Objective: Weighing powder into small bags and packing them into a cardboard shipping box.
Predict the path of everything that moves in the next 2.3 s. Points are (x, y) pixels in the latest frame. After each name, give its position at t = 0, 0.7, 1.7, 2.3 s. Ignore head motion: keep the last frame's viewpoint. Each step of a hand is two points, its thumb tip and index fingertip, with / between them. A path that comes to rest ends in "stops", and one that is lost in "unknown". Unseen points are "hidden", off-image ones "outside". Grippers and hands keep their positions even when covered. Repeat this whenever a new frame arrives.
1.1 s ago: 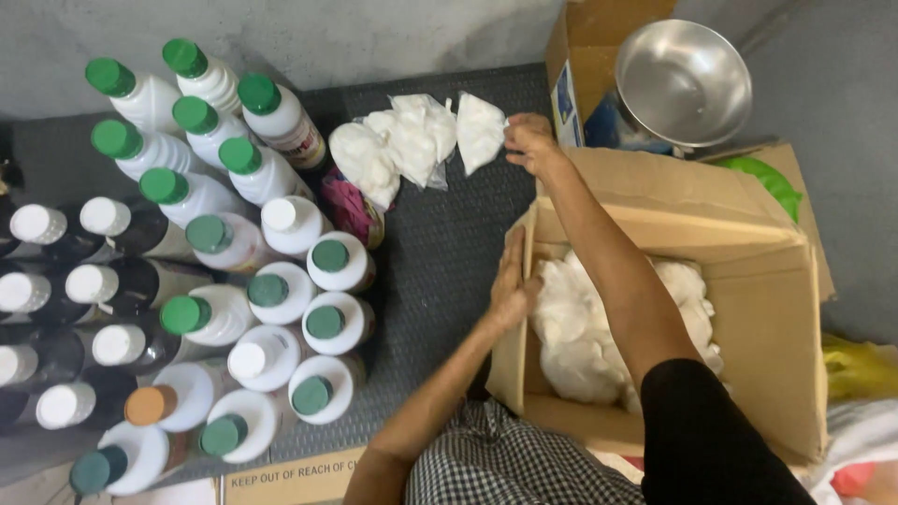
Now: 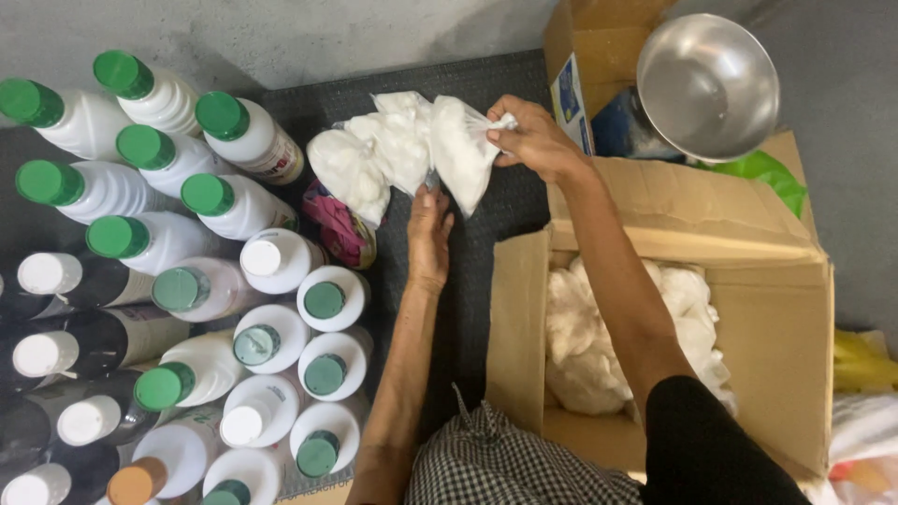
small plastic bag of white powder: (463, 150) (623, 353) (562, 281) hidden
left hand: (426, 198)/(426, 184) (614, 355)/(595, 303) (547, 280)/(539, 262) (434, 274)/(417, 242)
right hand: (488, 133)/(489, 124) (670, 349)/(670, 335) (563, 321)/(549, 293) (457, 245)/(449, 231)

